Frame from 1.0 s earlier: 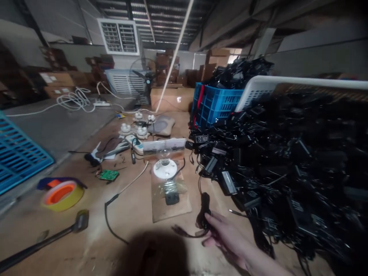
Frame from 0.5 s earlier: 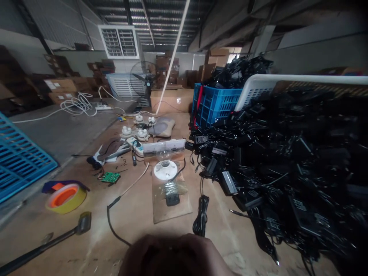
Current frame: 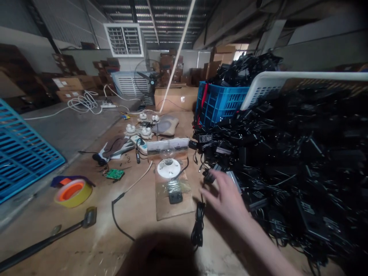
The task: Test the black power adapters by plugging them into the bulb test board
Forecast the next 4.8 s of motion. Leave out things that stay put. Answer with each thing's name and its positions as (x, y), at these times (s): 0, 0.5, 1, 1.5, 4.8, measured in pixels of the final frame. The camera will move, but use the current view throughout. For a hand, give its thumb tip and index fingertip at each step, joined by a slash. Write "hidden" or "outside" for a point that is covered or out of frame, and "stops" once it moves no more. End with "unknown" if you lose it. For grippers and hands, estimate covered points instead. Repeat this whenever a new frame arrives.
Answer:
black power adapter with bundled cord: (211, 176) (227, 203) (225, 211) (224, 218) hidden
black and white test lead: (113, 211) (102, 208) (112, 213) (111, 214) hidden
left hand: (167, 250)/(171, 246) (142, 219)/(143, 225) (172, 238)/(174, 242) (154, 245)/(156, 243) unknown
right hand: (198, 193)/(205, 179) (200, 229)/(193, 215) (187, 233)/(179, 238) (213, 223)/(227, 199) unknown

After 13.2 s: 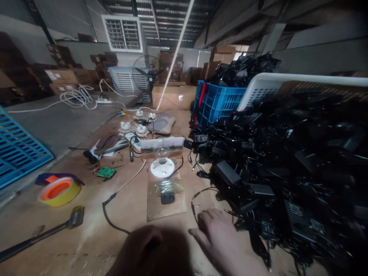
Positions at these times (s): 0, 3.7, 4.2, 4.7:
black power adapter with bundled cord: hidden (199, 192) (214, 193) (172, 205)
right hand: (197, 229)/(200, 228) (214, 192)/(200, 175) (209, 193)/(199, 184) (168, 212)/(181, 185)

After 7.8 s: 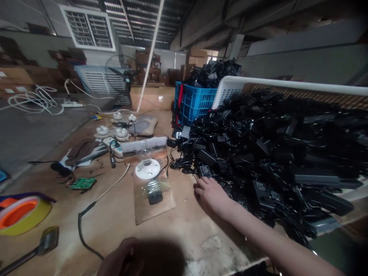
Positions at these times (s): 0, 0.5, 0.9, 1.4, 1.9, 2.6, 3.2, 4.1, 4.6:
black power adapter with bundled cord: (206, 159) (197, 168) (190, 175) (179, 185) (183, 198) (185, 198) (181, 198) (162, 206) (160, 206)
black and white test lead: hidden hidden hidden (57, 223) (58, 226) (64, 221) (61, 218) (78, 224) (73, 231)

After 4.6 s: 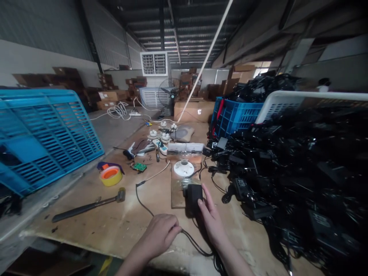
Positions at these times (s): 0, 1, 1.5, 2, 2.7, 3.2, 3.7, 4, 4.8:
black power adapter with bundled cord: hidden hidden hidden hidden hidden (251, 186) (252, 183) (253, 180) (226, 200)
black and white test lead: (137, 192) hidden hidden (138, 187) (141, 186) (145, 188) (149, 192) (150, 191) (139, 185)

